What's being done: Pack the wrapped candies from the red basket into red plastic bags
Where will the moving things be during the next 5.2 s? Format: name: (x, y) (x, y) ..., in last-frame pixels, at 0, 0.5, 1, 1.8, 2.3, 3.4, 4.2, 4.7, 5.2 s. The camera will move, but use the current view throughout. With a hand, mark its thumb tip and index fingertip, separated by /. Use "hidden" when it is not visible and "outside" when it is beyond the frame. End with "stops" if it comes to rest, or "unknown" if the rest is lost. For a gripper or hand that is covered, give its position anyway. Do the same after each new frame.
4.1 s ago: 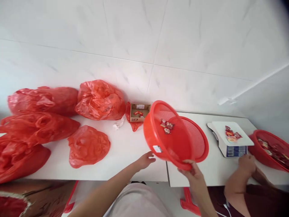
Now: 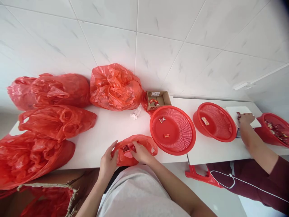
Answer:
small red plastic bag: (134, 150) (133, 152) (133, 153) (126, 158) (138, 154) (127, 177) (130, 167) (126, 163) (134, 167)
bunch of red and white candies: (127, 149) (126, 151) (126, 151) (123, 155) hidden hidden hidden hidden hidden
left hand: (118, 150)/(117, 142) (114, 152)/(111, 143) (113, 156)/(109, 153) (109, 157)/(109, 162) (112, 157)/(103, 146) (136, 165)/(137, 165) (119, 157)/(125, 158) (119, 155)/(125, 143) (120, 152)/(127, 147)
right hand: (131, 151)/(129, 146) (164, 134)/(165, 129) unknown

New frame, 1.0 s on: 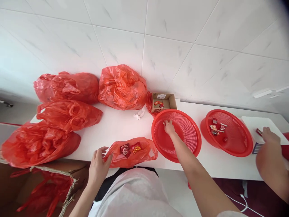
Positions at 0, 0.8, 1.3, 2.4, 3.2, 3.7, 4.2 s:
small red plastic bag: (131, 153) (123, 157) (134, 155) (117, 175) (124, 166) (119, 161) (126, 167)
left hand: (111, 153)/(108, 150) (106, 153)/(106, 158) (109, 153)/(103, 142) (128, 165)/(130, 166) (114, 155)/(120, 157) (114, 152)/(122, 142) (115, 149)/(124, 146)

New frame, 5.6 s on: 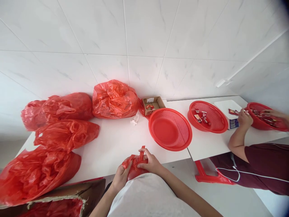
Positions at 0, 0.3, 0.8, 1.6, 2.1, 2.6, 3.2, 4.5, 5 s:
small red plastic bag: (135, 166) (137, 168) (141, 149) (137, 157) (132, 152) (131, 157) (121, 163) hidden hidden
left hand: (132, 160)/(137, 157) (134, 162)/(139, 159) (131, 156)/(138, 160) (134, 146)/(137, 149) (129, 155)/(130, 153) (125, 151)/(128, 146) (122, 152)/(124, 149) unknown
right hand: (137, 167)/(138, 153) (141, 158)/(141, 158) (143, 135)/(143, 135) (135, 136)/(134, 131) (136, 148)/(131, 143) (130, 150)/(129, 145) (128, 150)/(125, 150) (127, 158)/(125, 160) (131, 158)/(131, 161)

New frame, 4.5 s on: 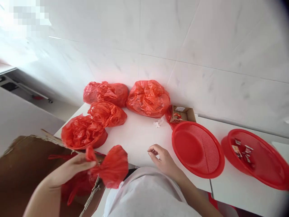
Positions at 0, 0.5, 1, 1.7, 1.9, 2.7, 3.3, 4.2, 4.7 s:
large red bag of spare bags: (107, 114) (107, 114) (107, 114) (107, 110) (105, 111) (111, 121) (113, 122) stops
small red plastic bag: hidden hidden hidden hidden hidden (125, 125) (145, 134) (184, 148) (163, 155)
crumpled red plastic bag bundle: hidden hidden hidden hidden hidden (118, 116) (134, 124) (145, 121) (142, 129)
right hand: (150, 154)/(148, 155) (151, 156)/(151, 159) (154, 156)/(153, 159) (172, 163)/(170, 167) (168, 160)/(167, 163) (151, 144)/(148, 145) (153, 131)/(148, 129) (207, 145)/(200, 143) (190, 155)/(189, 149)

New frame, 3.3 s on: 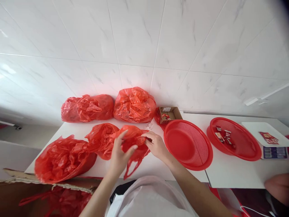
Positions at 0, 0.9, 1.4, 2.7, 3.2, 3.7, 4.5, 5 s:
round red plastic basket: (234, 139) (234, 139) (234, 139) (262, 133) (209, 136) (186, 144) (186, 141) (186, 141)
round red plastic basket: (188, 145) (188, 145) (188, 145) hidden (221, 136) stops
small red plastic bag: (135, 145) (175, 150) (158, 161) hidden (167, 165) (147, 153) (163, 154) (160, 164)
crumpled red plastic bag bundle: (124, 136) (135, 129) (134, 138) stops
pale orange candy packet: (219, 137) (219, 137) (219, 137) (241, 127) (202, 133) (185, 145) (187, 142) (187, 142)
small dark red and orange candies: hidden hidden hidden (241, 135) (211, 146) (193, 156) (192, 151) (192, 151)
bunch of red and white candies: (228, 137) (228, 137) (228, 137) (252, 125) (207, 127) (192, 140) (190, 138) (190, 138)
small red and white candy: (219, 128) (219, 128) (219, 128) (238, 116) (194, 120) (180, 133) (180, 130) (180, 130)
left hand: (133, 144)/(127, 133) (149, 144)/(147, 132) (138, 154)/(144, 150) unknown
right hand: (144, 139)/(138, 138) (193, 141)/(188, 140) (182, 154)/(180, 149) (263, 156)/(265, 157) (233, 164)/(228, 162) (198, 165)/(196, 166) (177, 162)/(172, 162) (190, 177)/(189, 183)

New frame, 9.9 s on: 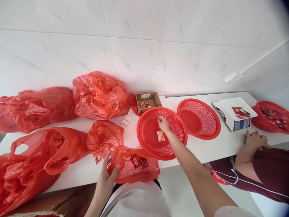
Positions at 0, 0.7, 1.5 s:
small red plastic bag: (135, 165) (134, 165) (127, 168)
pale orange candy packet: (161, 136) (159, 135) (123, 167)
small dark red and orange candies: (144, 163) (144, 163) (138, 168)
bunch of red and white candies: (135, 161) (135, 161) (131, 167)
left hand: (117, 162)/(109, 152) (117, 159)/(112, 146) (104, 164)/(106, 162)

